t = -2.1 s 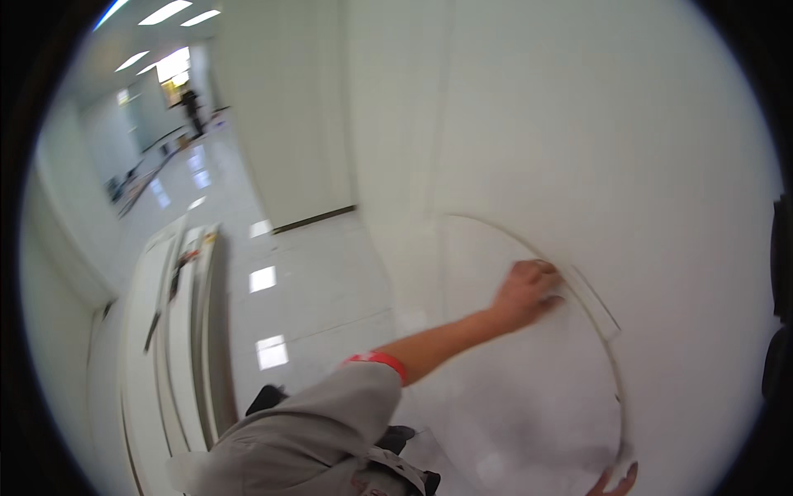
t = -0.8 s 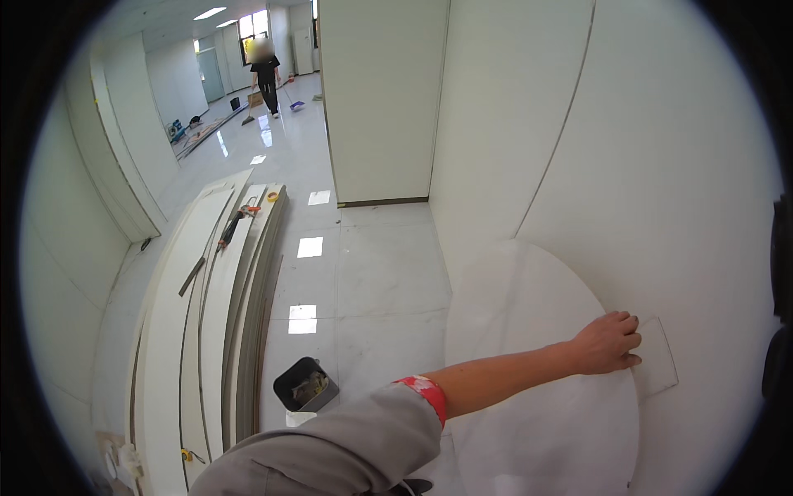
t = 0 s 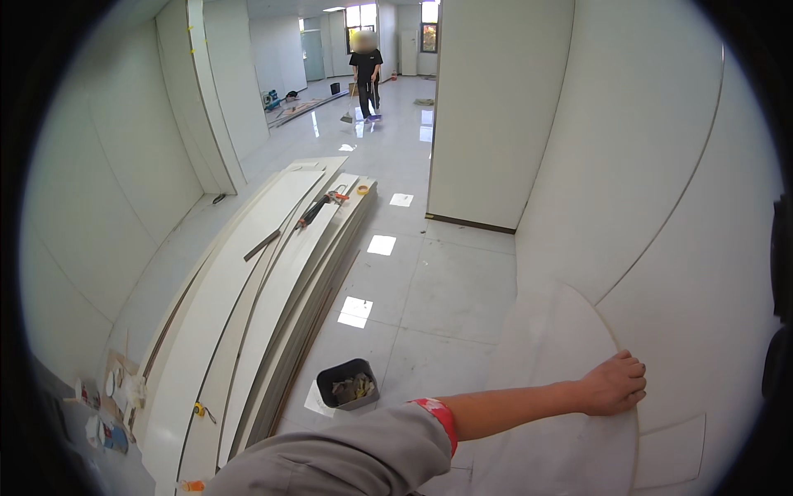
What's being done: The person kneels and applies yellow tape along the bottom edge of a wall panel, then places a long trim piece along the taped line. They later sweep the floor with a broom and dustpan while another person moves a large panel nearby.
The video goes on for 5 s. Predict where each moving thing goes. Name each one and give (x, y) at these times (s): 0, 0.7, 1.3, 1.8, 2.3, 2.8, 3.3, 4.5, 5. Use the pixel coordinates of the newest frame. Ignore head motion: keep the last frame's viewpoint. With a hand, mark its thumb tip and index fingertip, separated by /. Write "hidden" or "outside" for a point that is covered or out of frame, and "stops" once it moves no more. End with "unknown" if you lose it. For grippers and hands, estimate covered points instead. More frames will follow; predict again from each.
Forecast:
large round white tabletop: (558, 428) (538, 422) (538, 424) (538, 414) (543, 411) (550, 419) (551, 396) (511, 349) (497, 357)
left hand: (638, 395)/(629, 393) (609, 365)/(604, 364) (637, 469)/(652, 451) outside outside/(608, 494) outside/(615, 474) (625, 451)/(615, 429) (570, 337)/(557, 318) (545, 334)/(535, 315)

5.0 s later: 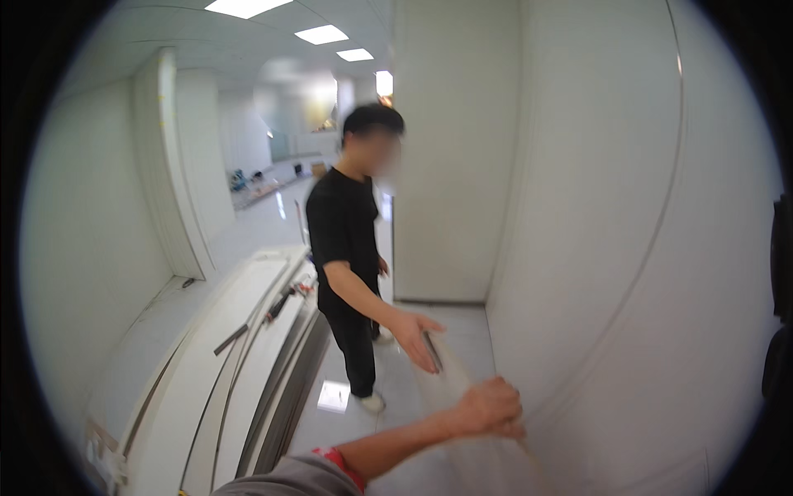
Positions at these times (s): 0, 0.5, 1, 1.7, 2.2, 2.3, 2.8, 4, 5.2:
large round white tabletop: (477, 453) (432, 470) (412, 462) (424, 430) (431, 392) (435, 383) (410, 365) (431, 357) (405, 271)
narrow white rectangular panel: (663, 477) (663, 477) (663, 477) (663, 477) (663, 477) (663, 477) (663, 477) hidden (447, 342)
left hand: (522, 431)/(509, 417) (475, 397)/(459, 382) (438, 336)/(434, 337) (453, 400)/(452, 365) (434, 347)/(448, 319) (444, 368)/(464, 340) (425, 306)/(431, 290) (402, 255)/(412, 248) (370, 447)/(362, 425)
right hand: outside outside outside outside (490, 476)/(501, 474) (486, 451)/(498, 450) outside outside (467, 421)/(472, 404)

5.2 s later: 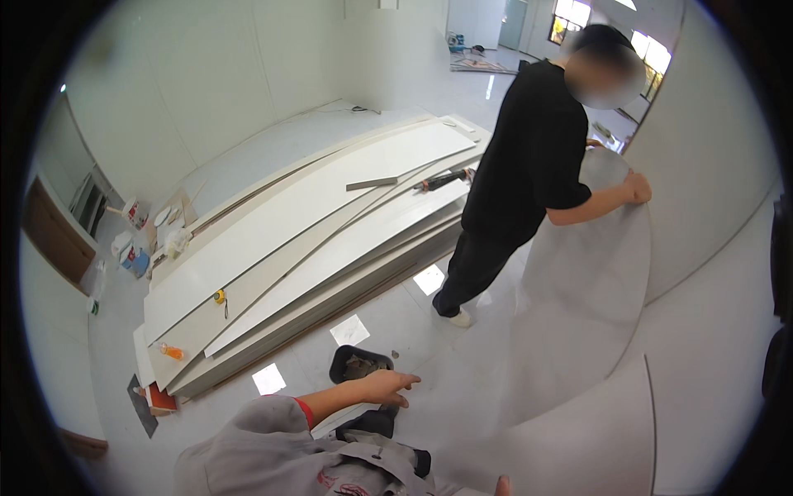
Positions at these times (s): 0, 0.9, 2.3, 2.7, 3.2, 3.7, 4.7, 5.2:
narrow white rectangular panel: (576, 440) (332, 128) (342, 159) stops
left hand: (404, 408)/(419, 379) (405, 272)/(351, 221) (288, 173)/(280, 168) (364, 239)/(359, 245) (373, 196)/(370, 200) (416, 195)/(411, 200) (457, 176)/(453, 181) (471, 164)/(469, 169)
right hand: (500, 479)/(521, 466) (413, 152)/(425, 168) (455, 269)/(463, 277) (459, 269)/(461, 278) (497, 283)/(495, 291) (518, 279)/(515, 285) (625, 102)/(632, 106) (558, 123)/(558, 125)

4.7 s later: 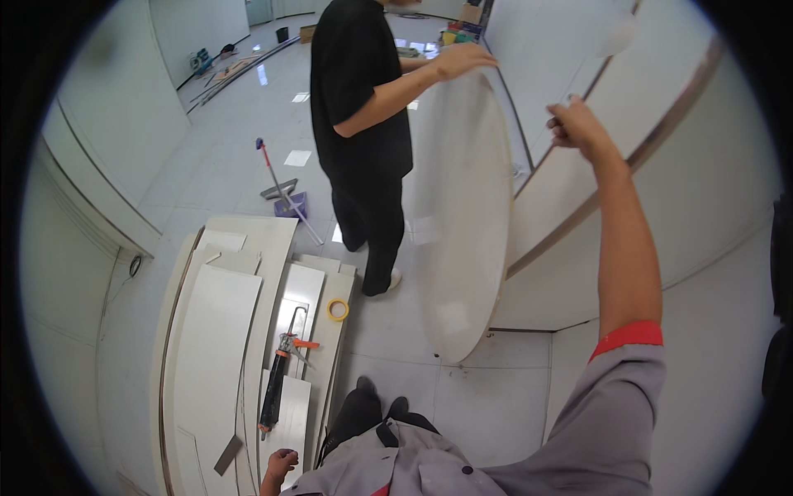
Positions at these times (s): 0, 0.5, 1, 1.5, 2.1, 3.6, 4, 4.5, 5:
gray long-handled broom: (297, 213) (297, 213) (297, 213) (290, 218) (289, 191) (409, 479) (452, 486) (517, 464) outside
left hand: (294, 453)/(295, 453) (285, 404)/(288, 406) (295, 448)/(302, 453) (312, 416)/(319, 424) (285, 392)/(290, 400) (397, 353)/(398, 347) (381, 361)/(379, 356) (418, 380)/(413, 378) (530, 413)/(525, 412)
right hand: (549, 110)/(560, 105) (374, 272)/(373, 263) (333, 263)/(336, 264) (317, 250)/(329, 247) (301, 207)/(306, 214) outside outside (508, 481)/(503, 484) outside

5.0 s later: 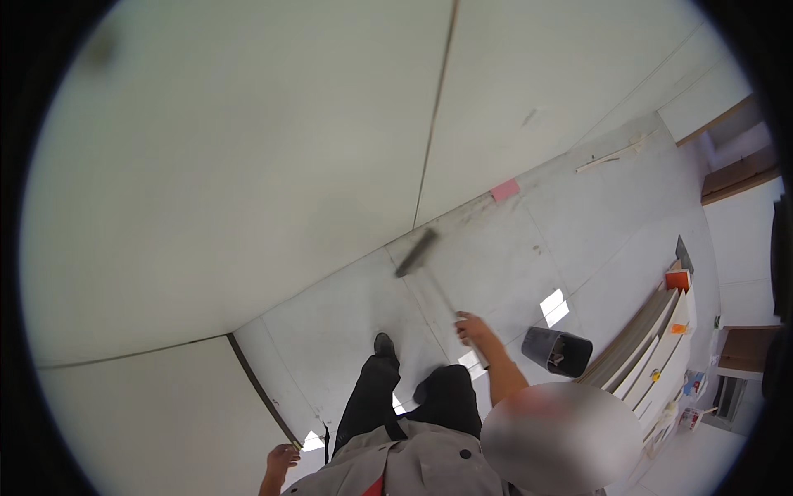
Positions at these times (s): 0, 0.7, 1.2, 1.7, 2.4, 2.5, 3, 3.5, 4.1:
gray long-handled broom: (446, 301) (528, 251) (624, 208) (586, 212) (580, 233) stops
left hand: (291, 449)/(294, 448) (400, 414)/(398, 413) (444, 304)/(435, 309) (513, 201)/(499, 201) (491, 201)/(480, 203) (496, 202)/(485, 204) (516, 193)/(518, 189) (516, 194)/(519, 192) (487, 200)/(475, 203)
right hand: (455, 327)/(456, 314) (522, 293)/(514, 283) (614, 246)/(614, 243) (577, 234)/(575, 237) (581, 229)/(577, 231) stops

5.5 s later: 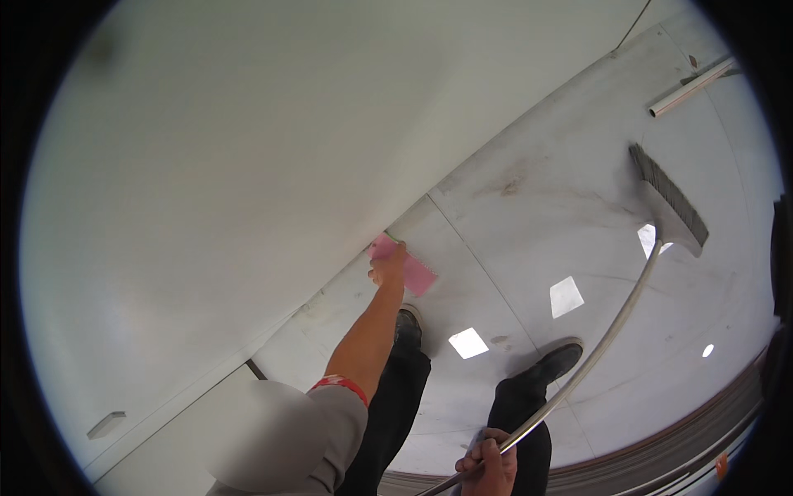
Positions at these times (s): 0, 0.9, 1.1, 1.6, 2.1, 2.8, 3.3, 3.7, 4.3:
gray long-handled broom: (613, 329) (674, 412) hidden (636, 481) (342, 435) (298, 462) (390, 445) (349, 473) (402, 481)
pink rectangular card: (403, 265) (685, 386) stops
left hand: (402, 248)/(373, 264) (436, 454)/(437, 423) (301, 432)/(295, 411) outside outside outside outside outside outside
right hand: (489, 442)/(488, 431) outside (726, 424)/(730, 388) outside (354, 463)/(356, 440) (309, 479)/(309, 463) (409, 484)/(416, 464) outside/(362, 481) outside/(409, 487)

